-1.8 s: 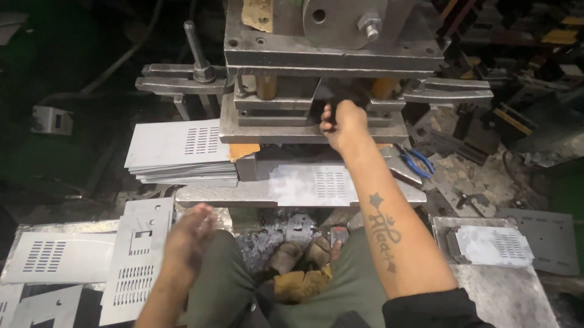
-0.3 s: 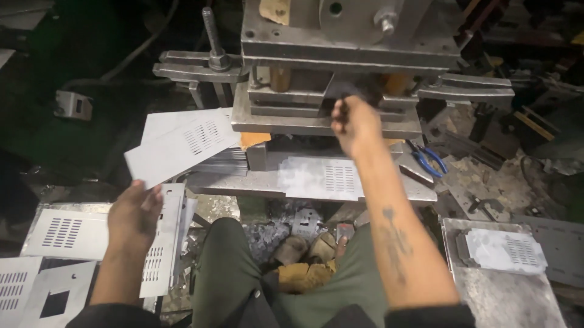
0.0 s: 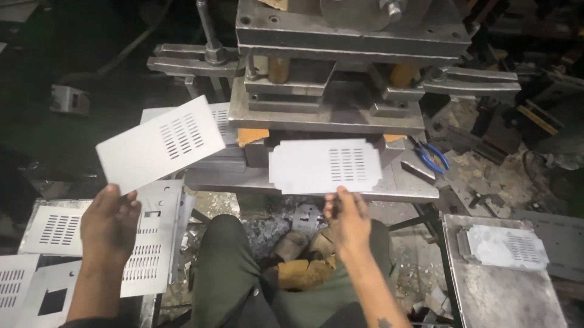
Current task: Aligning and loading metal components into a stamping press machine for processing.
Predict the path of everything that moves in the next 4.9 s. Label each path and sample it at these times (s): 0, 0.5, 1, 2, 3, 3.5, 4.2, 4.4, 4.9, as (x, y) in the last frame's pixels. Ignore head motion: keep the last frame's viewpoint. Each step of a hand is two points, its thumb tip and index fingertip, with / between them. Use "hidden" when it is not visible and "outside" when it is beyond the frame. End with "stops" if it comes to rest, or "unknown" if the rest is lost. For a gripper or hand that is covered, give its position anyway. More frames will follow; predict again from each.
slotted grey metal plate: (162, 146) (323, 125) (340, 83) (340, 84) (318, 171) stops
slotted grey metal plate: (217, 118) (217, 118) (217, 118) (217, 118) (159, 133) (221, 122) (343, 79) stops
left hand: (115, 190)/(116, 185) (263, 132)/(268, 136) (250, 163)/(257, 159) (139, 143)/(136, 147) (104, 167)/(110, 171) (179, 171)/(187, 176) (269, 142)/(283, 146) (241, 183)/(249, 183) (117, 164)/(124, 164)
right hand: (340, 184)/(340, 190) (334, 164)/(328, 158) (336, 99)/(336, 95) (342, 96)/(333, 95) (329, 185)/(327, 189) (318, 180)/(310, 179) (339, 90)/(333, 87) (342, 100)/(335, 93) (349, 100)/(343, 94)

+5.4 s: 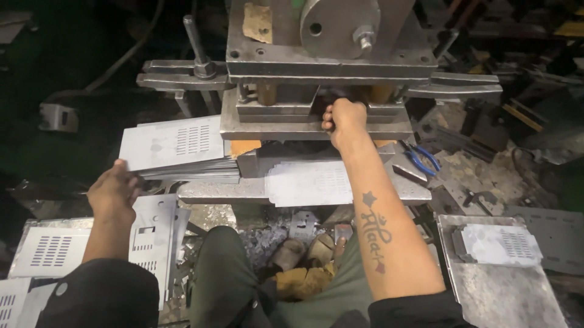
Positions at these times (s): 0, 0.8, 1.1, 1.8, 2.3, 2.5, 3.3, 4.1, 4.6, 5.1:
slotted grey metal plate: (330, 97) (312, 181) (311, 184) (311, 184) (311, 184) (311, 184) (311, 184) hidden hidden hidden
slotted grey metal plate: (173, 143) (105, 172) (206, 179) (331, 95) (332, 95) (331, 95) (321, 111) (311, 185) stops
slotted grey metal plate: hidden (172, 155) (172, 155) (172, 155) (172, 155) (174, 154) (173, 152) (326, 144) (341, 96) (345, 95)
left hand: (117, 162)/(123, 165) (39, 225)/(52, 211) (140, 193)/(145, 193) (263, 183)/(275, 179) (131, 209)/(159, 208) (155, 178)/(152, 181) (123, 182)/(127, 178) (261, 147)/(267, 151) (262, 166)/(273, 162) (164, 161)/(171, 162)
right hand: (339, 111)/(334, 104) (331, 198)/(335, 204) (327, 203)/(328, 210) (330, 108)/(322, 105) (337, 110)/(330, 104) (336, 107)/(331, 103) (334, 113)/(331, 114) (336, 172)/(331, 167) (328, 109)/(324, 108) (333, 100)/(329, 106)

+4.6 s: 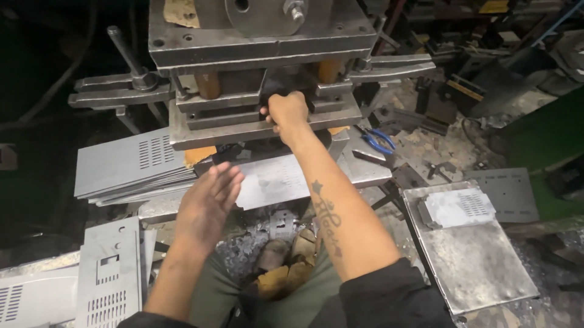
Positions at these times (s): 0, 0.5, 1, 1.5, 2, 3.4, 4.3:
slotted grey metal plate: (278, 88) (282, 87) (278, 86) (264, 107) (272, 176) (264, 181) (264, 181)
slotted grey metal plate: (130, 162) (130, 162) (130, 162) (130, 162) (130, 162) (275, 123) (283, 90)
left hand: (211, 168)/(225, 164) (107, 180)/(114, 180) (95, 176)/(75, 177) (92, 178)/(79, 181) (94, 181)/(82, 183) (226, 139)/(233, 140) (93, 175)/(86, 184)
right hand: (275, 104)/(272, 104) (278, 94)/(274, 101) (281, 99)/(275, 99) (282, 108)/(278, 112) (286, 192)/(280, 198) (289, 128)/(281, 137) (284, 103)/(279, 105)

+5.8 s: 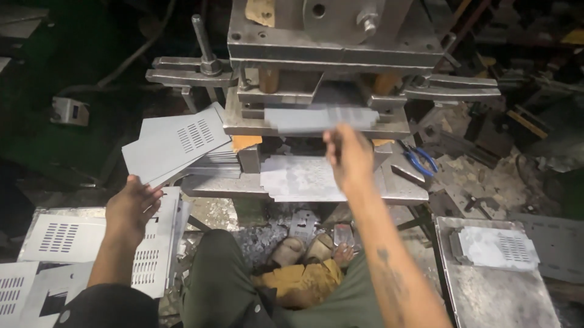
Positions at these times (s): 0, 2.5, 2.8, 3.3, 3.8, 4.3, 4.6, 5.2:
slotted grey metal plate: (321, 118) (313, 173) stops
slotted grey metal plate: (177, 146) (184, 145) (182, 146) (142, 154) (133, 161) (322, 125) (337, 84) (344, 85)
left hand: (133, 174)/(144, 182) (147, 172)/(148, 169) (143, 173)/(148, 175) (92, 185)/(105, 189) (76, 191)/(87, 191) (266, 123)/(274, 128) (270, 144)/(281, 147) (123, 214)/(134, 212)

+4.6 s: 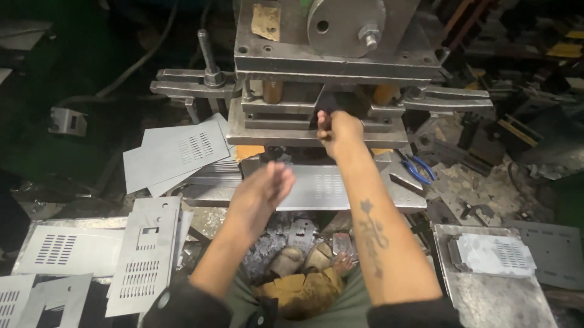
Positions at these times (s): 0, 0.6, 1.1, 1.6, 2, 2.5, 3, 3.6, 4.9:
slotted grey metal plate: (332, 104) (340, 105) (341, 105) (335, 111) (328, 133) (329, 192) stops
slotted grey metal plate: (176, 157) (176, 157) (188, 157) (185, 159) (158, 171) (265, 174) (338, 108) (341, 109) (330, 152)
slotted grey metal plate: (173, 181) (173, 181) (173, 181) (173, 181) (173, 181) (173, 181) (173, 181) (173, 181) (160, 176)
left hand: (268, 162)/(278, 165) (118, 232)/(129, 230) (121, 196)/(126, 191) (134, 197)/(137, 193) (102, 209)/(105, 208) (189, 184)/(194, 187) (272, 158)/(282, 163) (143, 223)/(167, 221) (125, 218)/(127, 217)
right hand: (332, 119)/(327, 114) (337, 121)/(332, 116) (333, 115)/(331, 115) (339, 124)/(332, 116) (341, 143)/(339, 143) (326, 208)/(323, 214) (332, 121)/(326, 121) (341, 121)/(334, 117) (343, 171)/(342, 171)

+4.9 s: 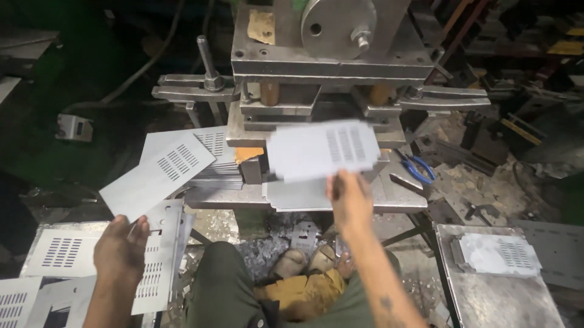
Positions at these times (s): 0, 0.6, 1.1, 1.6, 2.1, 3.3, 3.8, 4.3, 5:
slotted grey metal plate: (323, 150) (311, 190) (311, 190) (311, 190) (311, 190) hidden hidden hidden hidden
slotted grey metal plate: (158, 178) (318, 148) (332, 103) (337, 102) (330, 107) (321, 189) (307, 194) stops
slotted grey metal plate: (196, 141) (196, 141) (196, 141) (196, 141) (196, 141) (194, 153) (153, 159) (319, 151) (333, 105)
left hand: (124, 220)/(126, 219) (256, 157)/(261, 157) (249, 185)/(256, 180) (143, 182)/(145, 181) (156, 174)/(146, 190) (160, 168)/(149, 168) (97, 179)/(101, 178) (260, 153)/(265, 152) (192, 195)/(197, 193)
right hand: (339, 169)/(338, 169) (328, 186)/(324, 180) (330, 116)/(330, 113) (335, 120)/(329, 116) (332, 121)/(328, 114) (343, 207)/(340, 207) (333, 205)/(324, 213) (328, 164)/(315, 168) (334, 118)/(329, 112)

